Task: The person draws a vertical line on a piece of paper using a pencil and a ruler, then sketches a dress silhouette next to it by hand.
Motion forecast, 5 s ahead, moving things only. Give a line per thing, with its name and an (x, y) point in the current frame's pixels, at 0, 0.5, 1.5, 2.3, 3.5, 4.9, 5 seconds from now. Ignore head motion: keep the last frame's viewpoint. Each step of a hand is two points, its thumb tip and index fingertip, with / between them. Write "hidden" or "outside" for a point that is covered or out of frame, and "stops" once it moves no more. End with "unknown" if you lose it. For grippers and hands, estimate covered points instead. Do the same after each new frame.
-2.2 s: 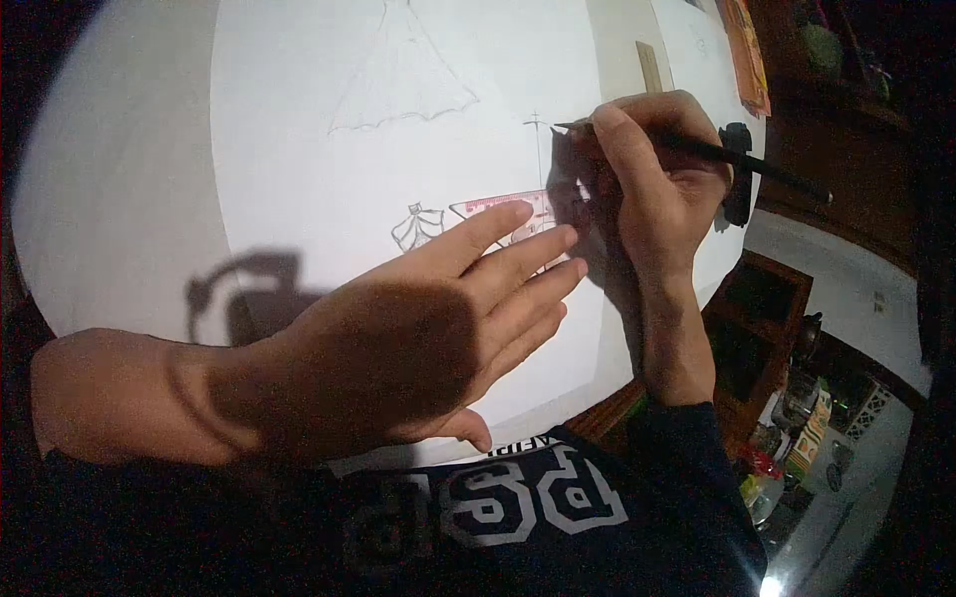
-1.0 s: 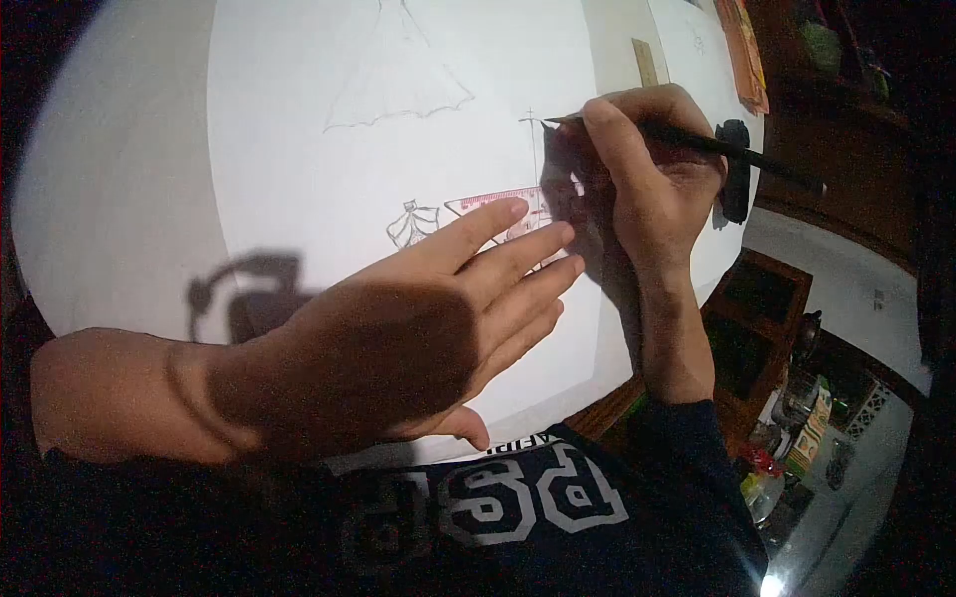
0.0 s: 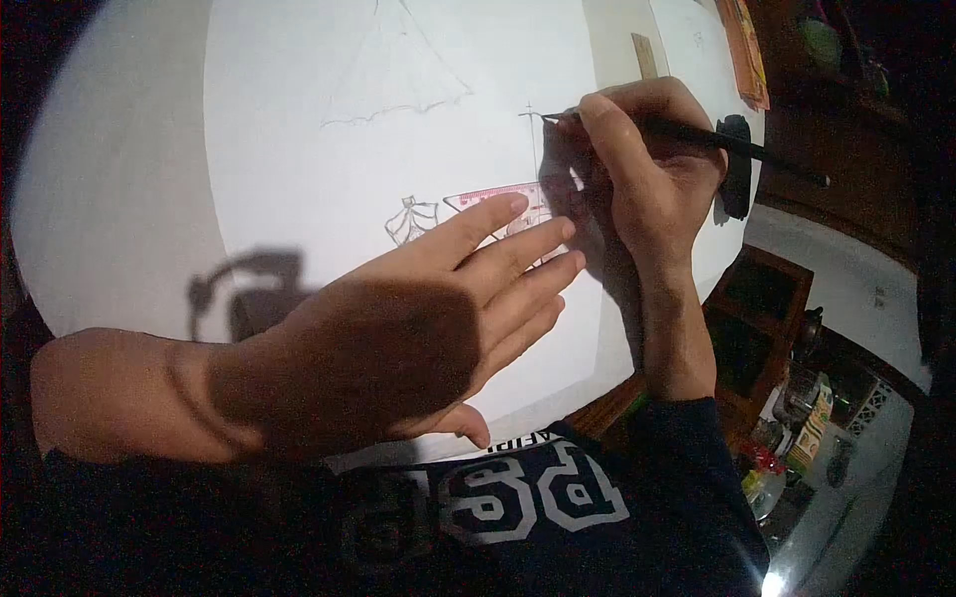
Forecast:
black pencil: (689, 133) (688, 132) (677, 140) hidden (716, 133) (680, 173) (681, 174)
pink triangular ruler: hidden hidden (520, 219) (562, 306) (530, 371) stops
right hand: (582, 103)/(590, 111) (587, 101)/(592, 109) (573, 105)/(582, 104) outside (596, 122)/(599, 102) (573, 126)/(574, 128) (576, 125)/(577, 128)

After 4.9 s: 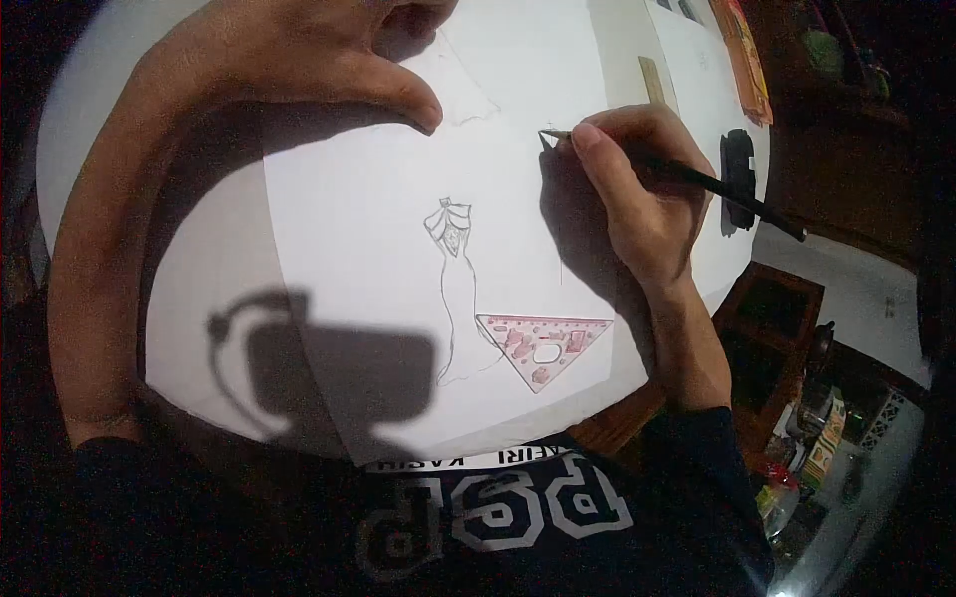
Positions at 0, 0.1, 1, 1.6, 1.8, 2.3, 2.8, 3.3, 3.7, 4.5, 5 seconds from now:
black pencil: (675, 170) (676, 171) (698, 159) (694, 161) (695, 164) (691, 170) (691, 167) (700, 172) (695, 171) (706, 166) (697, 173)
left hand: (432, 131)/(397, 36) (431, 134)/(395, 39) (427, 131)/(393, 38) (426, 125)/(393, 39) (429, 142)/(403, 46) (433, 155)/(403, 58) (419, 147)/(389, 56) (426, 162)/(399, 64) (433, 147)/(394, 53) (425, 154)/(392, 56) (427, 158)/(390, 57)
right hand: (581, 132)/(582, 136) (583, 131)/(585, 136) (609, 126)/(613, 130) (598, 129)/(603, 133) (601, 134)/(605, 137) (600, 141)/(605, 147) (599, 139)/(606, 148) (609, 145)/(613, 150) (599, 143)/(606, 149) (620, 140)/(620, 148) (601, 141)/(608, 147)

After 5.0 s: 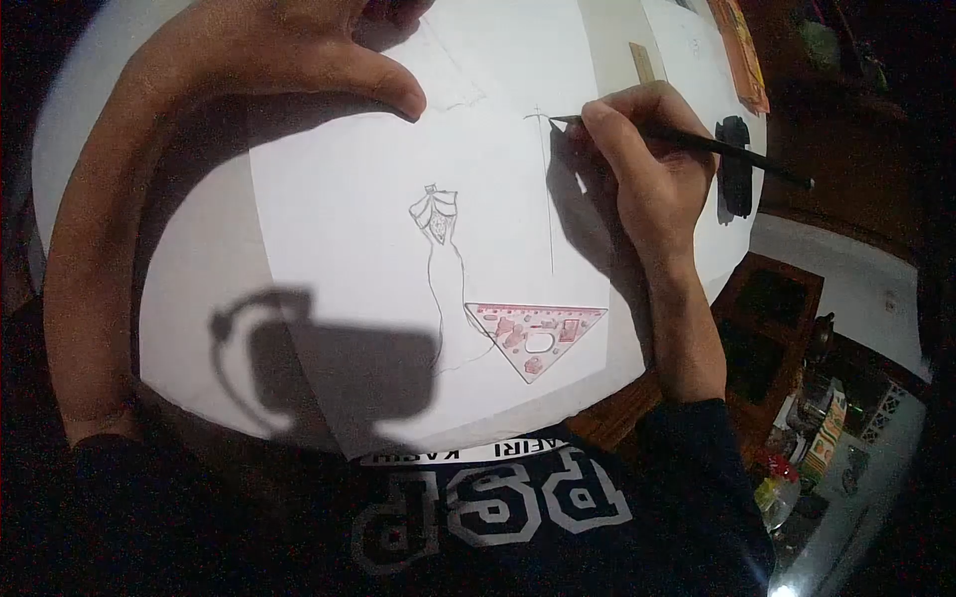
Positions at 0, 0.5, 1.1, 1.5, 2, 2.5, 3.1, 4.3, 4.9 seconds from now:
left hand: (409, 123)/(374, 27) (406, 119)/(374, 28) (405, 125)/(369, 32) (408, 128)/(377, 32) (428, 129)/(380, 36) (413, 121)/(381, 20) (400, 120)/(379, 16) (420, 120)/(374, 37) (417, 114)/(376, 32)
right hand: (587, 108)/(594, 115) (590, 111)/(598, 120) (608, 111)/(611, 121) (597, 114)/(600, 124) (611, 101)/(613, 108) (590, 121)/(596, 128) (597, 116)/(596, 126) (591, 115)/(594, 125) (579, 119)/(583, 126)

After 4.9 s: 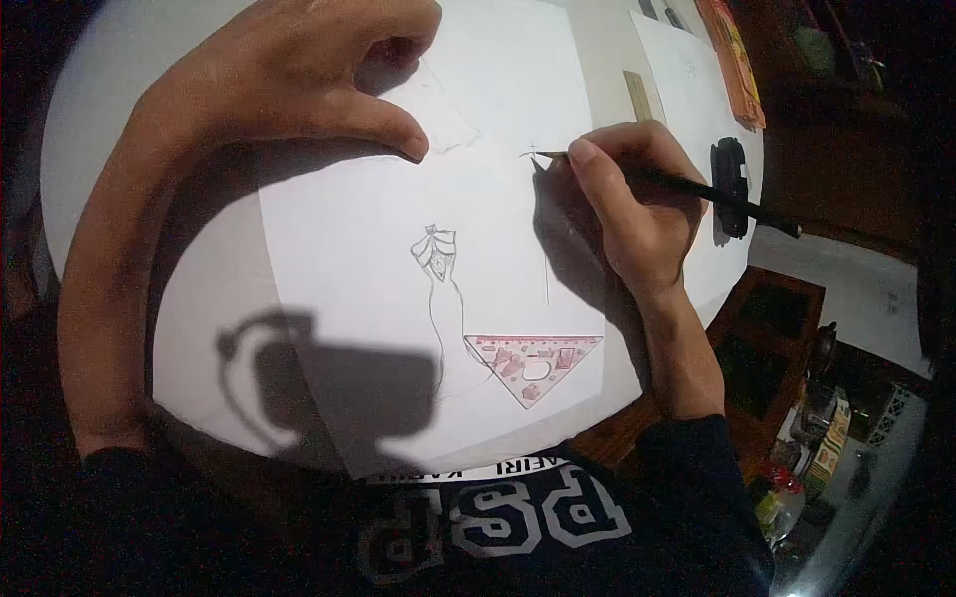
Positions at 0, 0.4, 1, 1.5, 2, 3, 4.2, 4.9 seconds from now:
left hand: (418, 151)/(379, 70) (414, 163)/(375, 76) (425, 151)/(375, 69) (419, 152)/(375, 74) (415, 154)/(369, 77) (408, 162)/(372, 79) (410, 170)/(373, 78) (413, 177)/(376, 85)
right hand: (574, 151)/(578, 158) (573, 147)/(573, 154) (564, 149)/(569, 149) (556, 153)/(562, 154) (556, 160)/(561, 157) (554, 163)/(559, 160) (554, 156)/(561, 158) (549, 156)/(553, 157)

